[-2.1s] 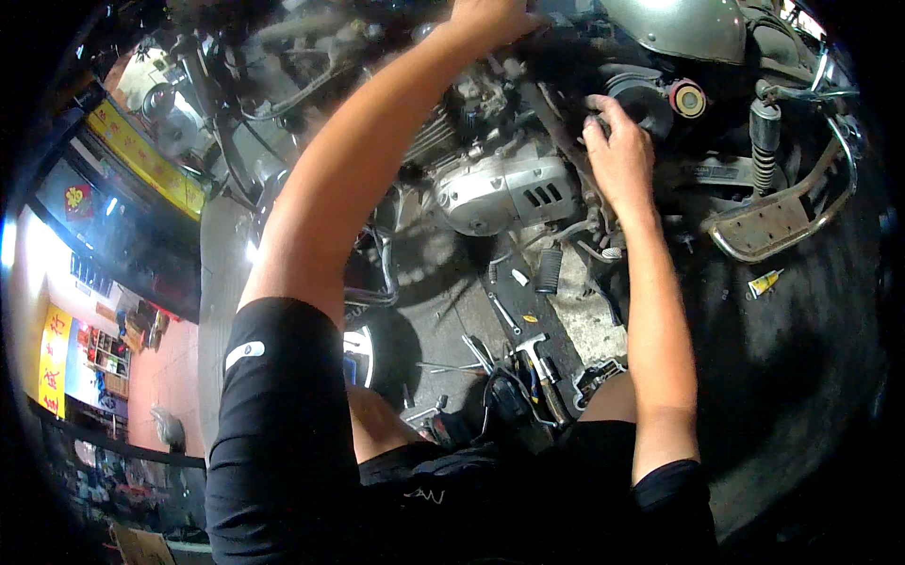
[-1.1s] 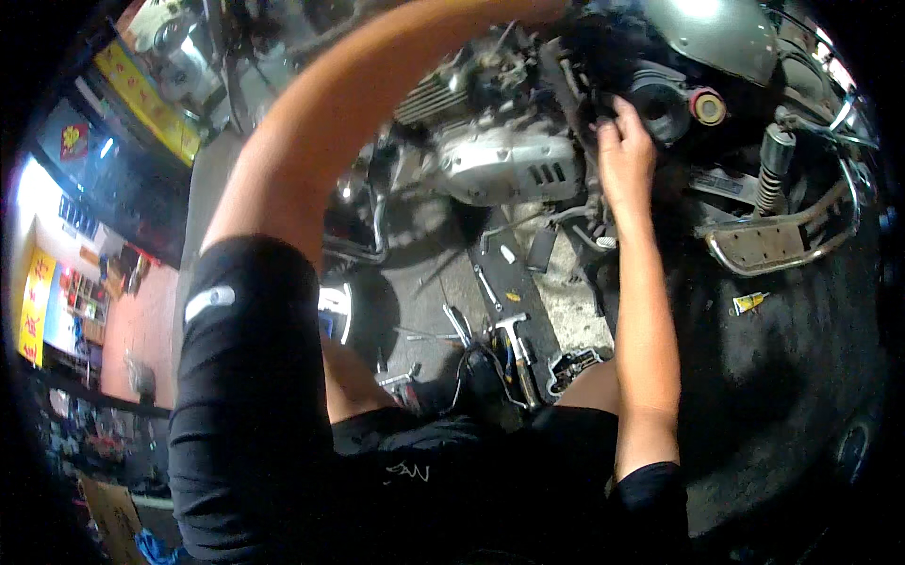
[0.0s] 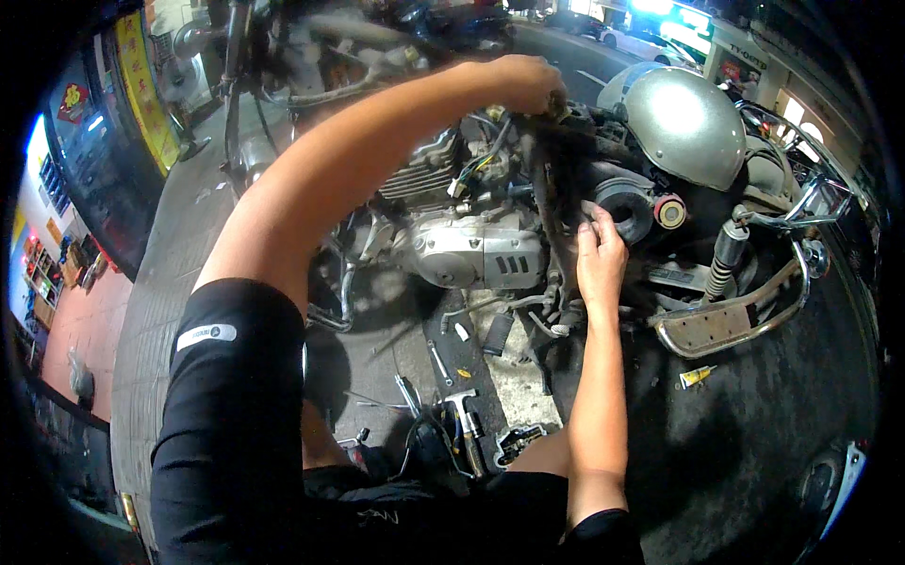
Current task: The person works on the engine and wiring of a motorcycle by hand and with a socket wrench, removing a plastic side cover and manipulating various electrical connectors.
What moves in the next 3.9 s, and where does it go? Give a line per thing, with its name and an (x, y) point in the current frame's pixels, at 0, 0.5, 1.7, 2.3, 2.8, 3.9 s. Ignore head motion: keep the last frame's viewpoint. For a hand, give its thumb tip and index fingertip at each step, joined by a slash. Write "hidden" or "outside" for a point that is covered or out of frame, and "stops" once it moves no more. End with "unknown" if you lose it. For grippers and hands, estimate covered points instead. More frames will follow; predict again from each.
grey sleeved cable: (585, 216) (588, 217) (602, 183) (579, 205) (579, 205) hidden
black wiring harness with plastic connectors: (503, 133) (507, 139) (505, 139) (544, 79) (539, 72) (521, 86)
left hand: (538, 105)/(558, 103) (560, 112)/(567, 95) (547, 111)/(558, 101) (531, 69)/(531, 60) (529, 64)/(525, 49) (575, 200)/(570, 166)
right hand: (585, 224)/(589, 206) (583, 222)/(585, 203) (592, 191)/(603, 174) (574, 108)/(579, 102) (566, 112)/(571, 104) (569, 113)/(578, 109)

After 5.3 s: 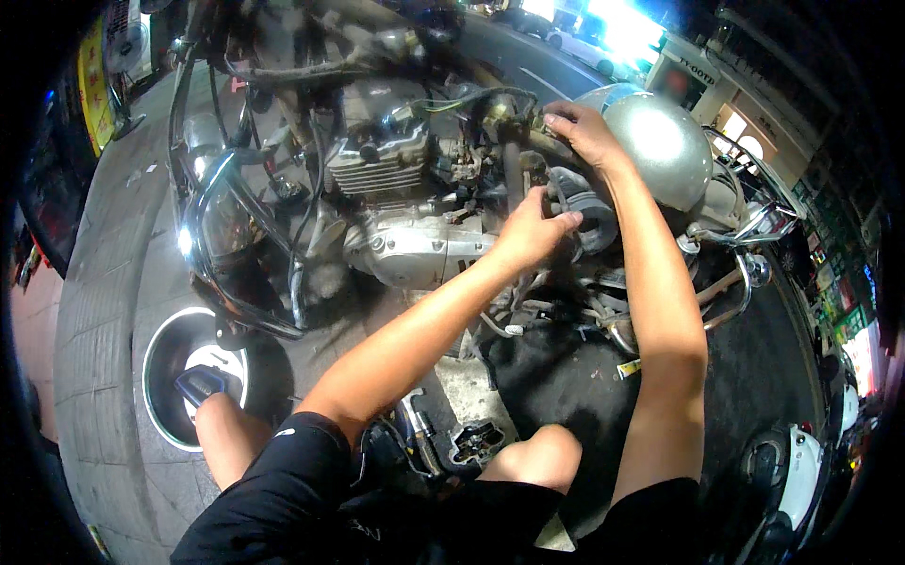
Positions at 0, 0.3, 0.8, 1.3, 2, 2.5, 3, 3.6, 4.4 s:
grey sleeved cable: (559, 198) (561, 196) (562, 202) (542, 206) (541, 203) (548, 205) (557, 199) stops
left hand: (579, 213)/(556, 194) (573, 201)/(578, 202) (558, 191)/(574, 204) (535, 207)/(540, 227) (527, 207)/(531, 226) (539, 213)/(536, 234) (500, 163)/(496, 166) (491, 151)/(489, 152) (504, 143)/(509, 154)
right hand: (546, 118)/(543, 113) (544, 124)/(541, 114) (544, 117)/(543, 109) (535, 123)/(533, 109) (527, 119)/(522, 103) (524, 116)/(528, 108) (535, 114)/(534, 100) (548, 120)/(547, 112) (538, 131)/(538, 124)

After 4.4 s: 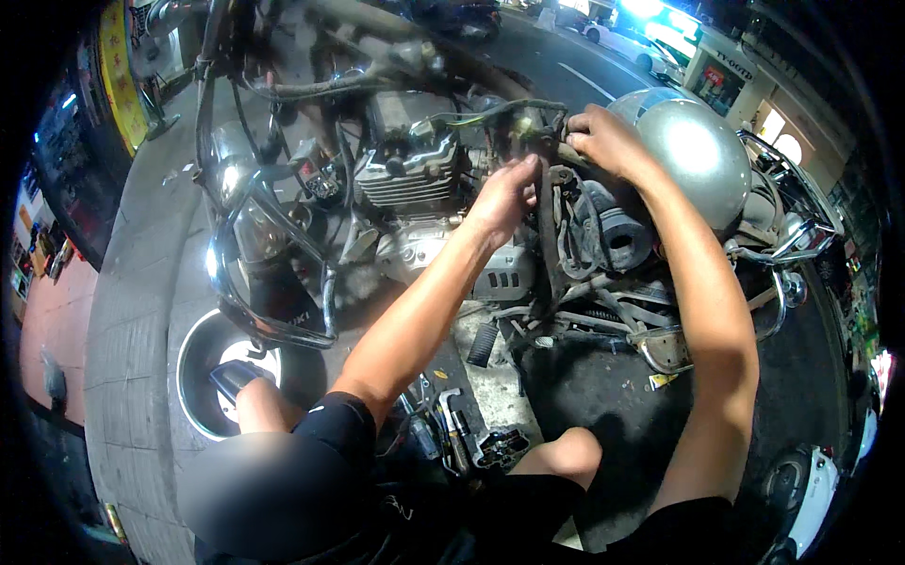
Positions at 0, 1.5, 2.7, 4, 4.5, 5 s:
left hand: (534, 154)/(540, 166) (533, 129)/(561, 137) (531, 142)/(554, 140) (537, 157)/(549, 160) (531, 160)/(547, 160) (530, 143)/(553, 146)
right hand: (570, 140)/(570, 132) (584, 148)/(579, 135) (583, 134)/(586, 117) (596, 144)/(596, 126) (581, 156)/(574, 134) (586, 154)/(560, 140)

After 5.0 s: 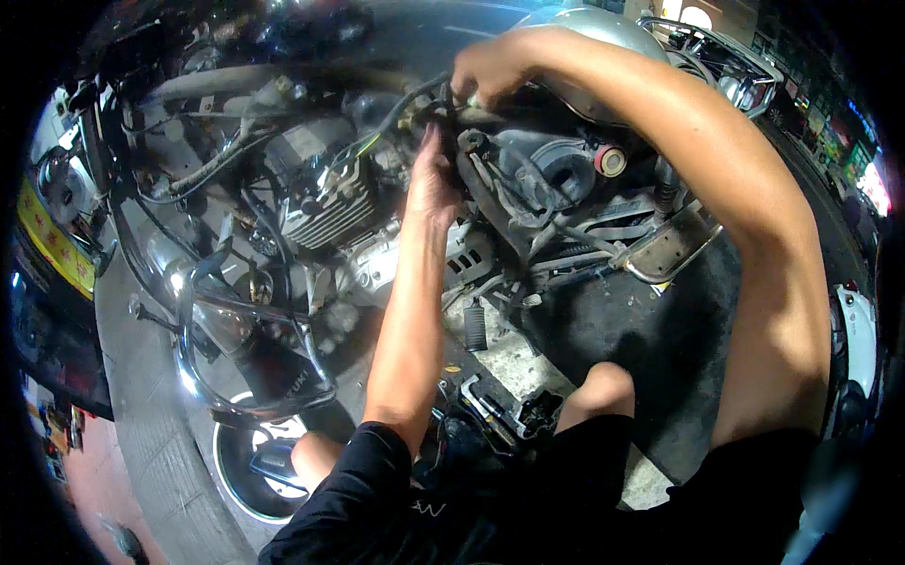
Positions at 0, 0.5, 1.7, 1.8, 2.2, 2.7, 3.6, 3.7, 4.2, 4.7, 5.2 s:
grey sleeved cable: (530, 177) (530, 177) (487, 169) (492, 173) (491, 185) (491, 167) (509, 191) (509, 189) (507, 192) (501, 187) (484, 168)
left hand: (428, 122)/(454, 114) (423, 115)/(451, 113) (412, 110)/(445, 109) (414, 109)/(448, 109) (397, 111)/(434, 106) (406, 111)/(436, 112) (407, 130)/(419, 127) (404, 130)/(422, 120) (406, 129)/(421, 123) (394, 137)/(406, 125) (402, 141)/(396, 122)
right hand: (489, 107)/(459, 104) (460, 113)/(454, 104) (476, 168)/(487, 161) (478, 172)/(486, 167) (474, 176)/(483, 176) (489, 157)/(478, 139) (501, 151)/(483, 140) (504, 151)/(485, 140) (500, 159)/(485, 147) (497, 171)/(492, 147) (487, 169)/(473, 154)

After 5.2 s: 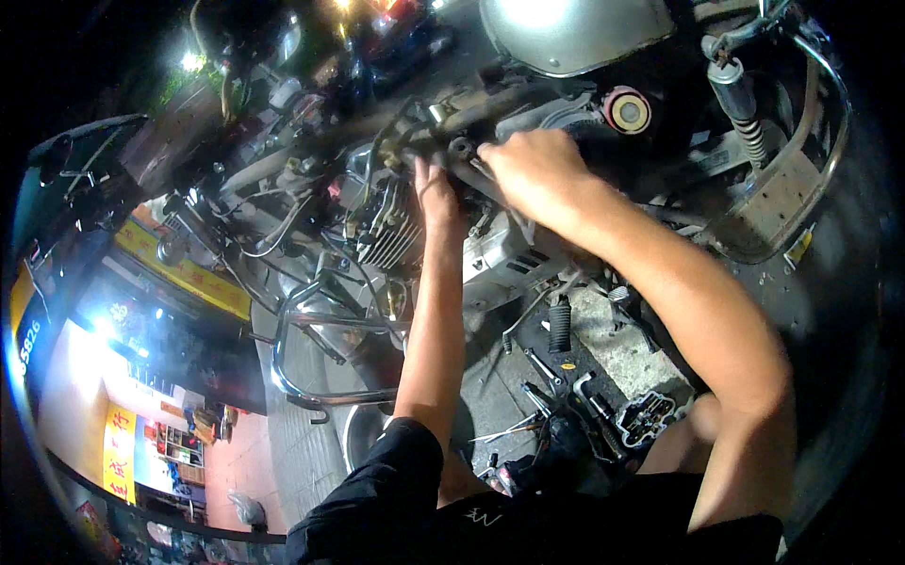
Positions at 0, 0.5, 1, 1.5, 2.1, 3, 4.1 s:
grey sleeved cable: (491, 169) (521, 185) (518, 189) (515, 192) (508, 198) (497, 196) (505, 163)
black wiring harness with plastic connectors: (387, 124) (404, 106) (425, 104) (434, 104) (420, 97) (432, 120) (396, 136)
left hand: (438, 159)/(433, 141) (425, 135)/(416, 121) (430, 118)/(430, 99) (441, 111)/(435, 92) (435, 105)/(428, 90) (436, 141)/(441, 105) (486, 171)/(499, 176)
right hand: (505, 167)/(492, 155) (521, 167)/(514, 161) (518, 168)/(507, 160) (519, 172)/(511, 163) (515, 177)/(500, 156) (489, 184)/(489, 177) (524, 139)/(499, 127)

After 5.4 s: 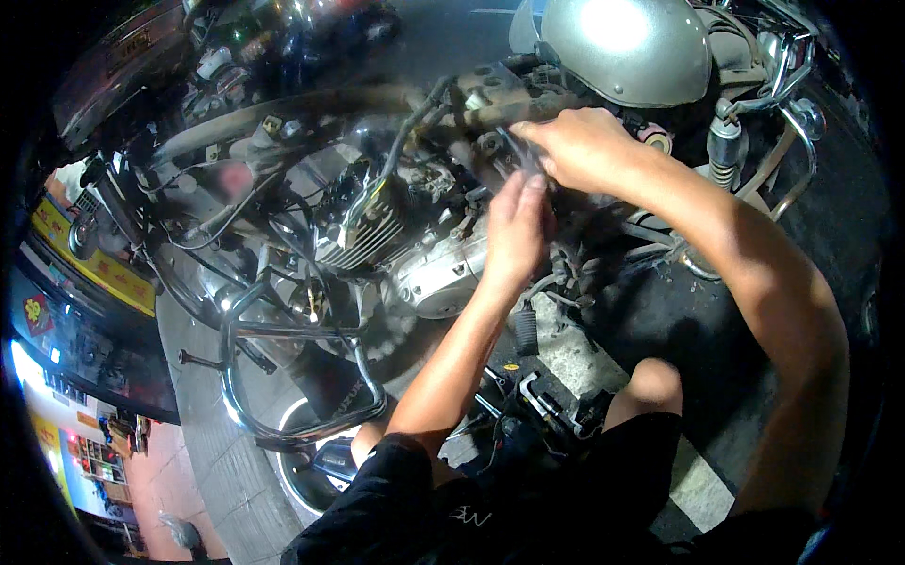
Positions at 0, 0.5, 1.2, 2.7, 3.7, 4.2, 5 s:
grey sleeved cable: (526, 158) (517, 155) (521, 185) (534, 183) (566, 127) (561, 120) (564, 155)
left hand: (535, 174)/(546, 189) (533, 181)/(539, 194) (481, 137)/(458, 97) (467, 152)/(456, 97) (531, 156)/(493, 134) (555, 169)/(491, 128) (535, 182)/(532, 180)
right hand: (549, 159)/(520, 131) (516, 144)/(508, 132) (522, 163)/(510, 144) (526, 138)/(528, 133) (589, 137)/(576, 127) (596, 129)/(584, 117) (580, 163)/(574, 144)

